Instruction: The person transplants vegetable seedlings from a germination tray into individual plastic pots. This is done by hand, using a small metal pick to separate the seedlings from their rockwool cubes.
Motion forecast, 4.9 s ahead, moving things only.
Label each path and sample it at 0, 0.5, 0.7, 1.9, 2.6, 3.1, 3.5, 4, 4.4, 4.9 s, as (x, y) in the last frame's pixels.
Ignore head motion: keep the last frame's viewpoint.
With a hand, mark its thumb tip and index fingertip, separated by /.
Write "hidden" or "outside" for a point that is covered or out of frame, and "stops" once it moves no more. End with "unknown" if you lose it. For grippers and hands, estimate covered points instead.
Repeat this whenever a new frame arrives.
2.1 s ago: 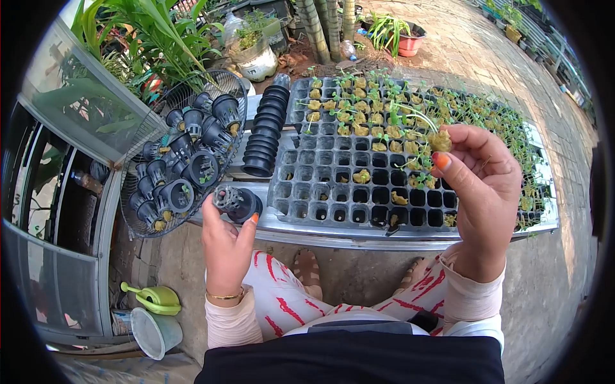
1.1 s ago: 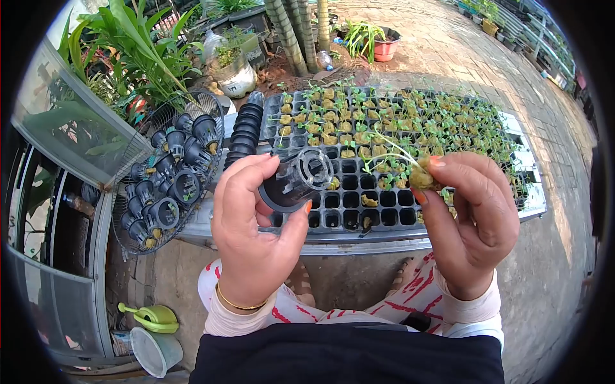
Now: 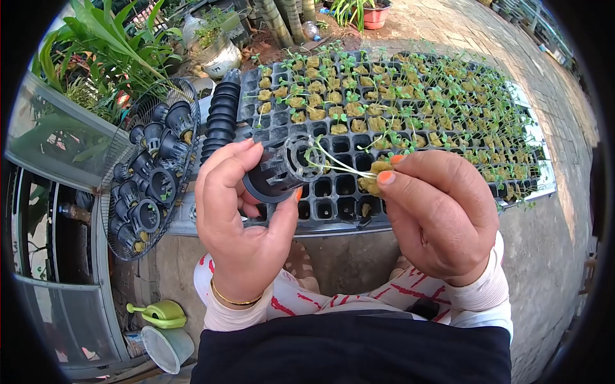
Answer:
black slotted plastic net pot: (281, 169) (287, 168) (289, 168) (304, 175) (335, 178) (339, 168) (341, 167) (338, 168) (340, 174) (344, 173)
seedling in a rockwool cube: (375, 179) (372, 195) (371, 200) (378, 205) (383, 166) (385, 145) (379, 135) (382, 145) (386, 152) (387, 149)
left hand: (290, 191)/(257, 150) (282, 190)/(259, 149) (279, 190)/(261, 148) (281, 191)/(280, 159) (313, 205)/(316, 152) (335, 212)/(314, 136) (335, 209)/(323, 138) (332, 213)/(317, 139) (331, 219)/(319, 145) (333, 219)/(324, 146)
right hand: (392, 189)/(388, 181) (400, 196)/(358, 165) (400, 205)/(355, 171) (393, 225)/(370, 188) (397, 182)/(384, 153) (403, 165)/(381, 131) (394, 152)/(380, 121) (397, 159)/(386, 135) (402, 168)/(393, 146) (402, 164)/(393, 146)

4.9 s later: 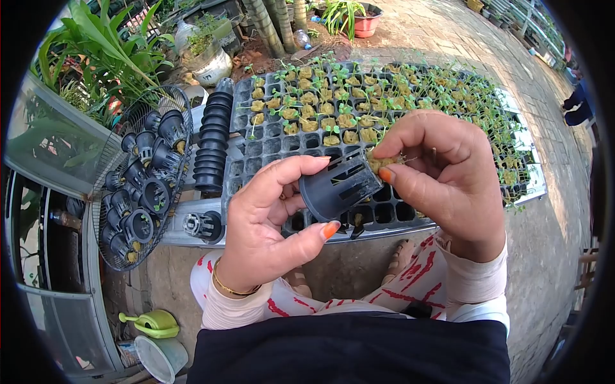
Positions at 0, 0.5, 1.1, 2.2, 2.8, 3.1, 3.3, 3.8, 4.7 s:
black slotted plastic net pot: (339, 185) (339, 182) (343, 193) (340, 200) (342, 194) (340, 191) (343, 191) (337, 196) (331, 217)
seedling in a rockwool cube: (381, 161) (376, 161) (387, 171) (384, 178) (389, 177) (386, 173) (383, 175) (347, 186) (334, 202)
thin metal pick: hidden (432, 150) (441, 150) (441, 156) (451, 162) hidden hidden hidden hidden
left hand: (329, 229)/(319, 160) (326, 221)/(321, 157) (309, 204)/(327, 164) (306, 215)/(326, 170) (321, 220)/(332, 157) (331, 230)/(323, 153) (336, 232)/(321, 150) (335, 236)/(279, 145) (347, 230)/(307, 163)
right hand: (395, 176)/(386, 159) (390, 179)/(376, 147) (400, 189)/(390, 161) (396, 194)/(385, 158) (405, 194)/(395, 159) (405, 200)/(391, 157) (397, 189)/(386, 156) (389, 181)/(368, 144) (378, 206)/(353, 133)

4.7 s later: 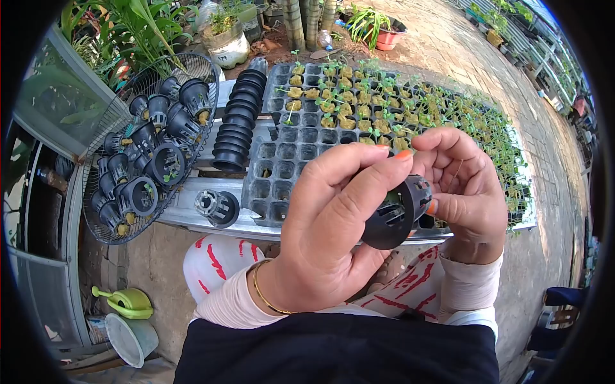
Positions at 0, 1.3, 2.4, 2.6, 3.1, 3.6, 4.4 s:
black slotted plastic net pot: (396, 211) (381, 180) (383, 189) (374, 180) (357, 170) stops
seedling in a rockwool cube: (394, 199) (416, 183) (413, 189) (397, 185) (369, 175) (364, 174) (361, 172)
thin metal pick: hidden hidden hidden hidden (489, 166) (492, 160) (495, 144)
left hand: (397, 227)/(397, 156) (389, 210)/(353, 121) (399, 230)/(325, 106) (395, 215)/(314, 101) (380, 199)/(307, 98) (380, 198)/(309, 94) (383, 199)/(311, 94)
right hand: (428, 208)/(414, 139) (420, 198)/(434, 147) (421, 205)/(417, 170) (412, 203)/(407, 161) (461, 163)/(475, 92) (470, 155)/(480, 89) (474, 134)/(482, 79)

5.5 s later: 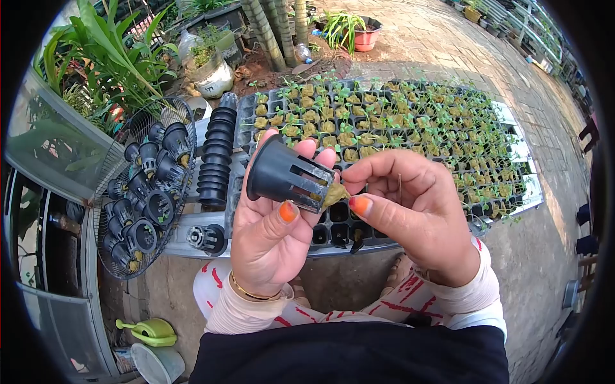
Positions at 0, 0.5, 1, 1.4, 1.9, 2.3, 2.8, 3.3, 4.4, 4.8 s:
black slotted plastic net pot: (289, 178) (297, 178) (308, 186) (310, 190) (309, 200) (331, 208) (344, 203) (207, 193) (166, 112) (166, 116)
seedling in a rockwool cube: (333, 195) (343, 194) (345, 199) (343, 204) (307, 200) (321, 199) (330, 202) (197, 199) (169, 117) hidden
left hand: (289, 207)/(269, 133) (300, 209)/(278, 136) (316, 219)/(284, 136) (318, 224)/(283, 138) (338, 226)/(259, 137) (338, 224)/(269, 150) (340, 231)/(296, 148) (230, 225)/(154, 153) (79, 231)/(76, 210) (87, 219)/(84, 196)
right hand: (356, 206)/(350, 179) (351, 210)/(355, 184) (357, 208)/(365, 195) (368, 214)/(370, 202) (383, 213)/(376, 190) (362, 245)/(354, 169) (354, 250)/(355, 166) (207, 245)/(210, 142) (155, 115)/(170, 99) (156, 114)/(172, 96)

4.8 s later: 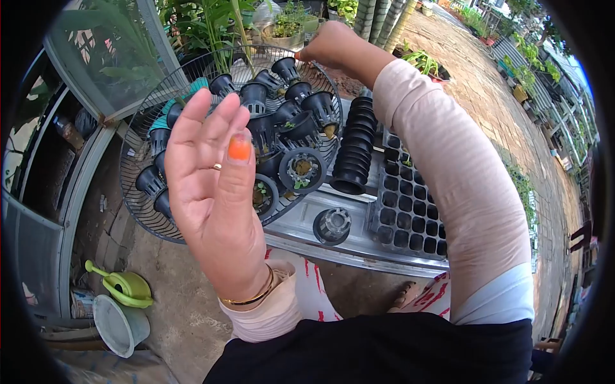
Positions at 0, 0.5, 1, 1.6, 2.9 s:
thin metal pick: hidden hidden (552, 235) (535, 230) (503, 222)
left hand: (223, 139)/(203, 97) (434, 199)/(415, 137) (463, 241)/(473, 211) (466, 251)/(480, 222) (479, 281)/(473, 232)
right hand: (296, 62)/(315, 54) (514, 136)/(481, 126) (556, 233)/(553, 215) (540, 231)/(537, 221) (506, 227)/(506, 218)

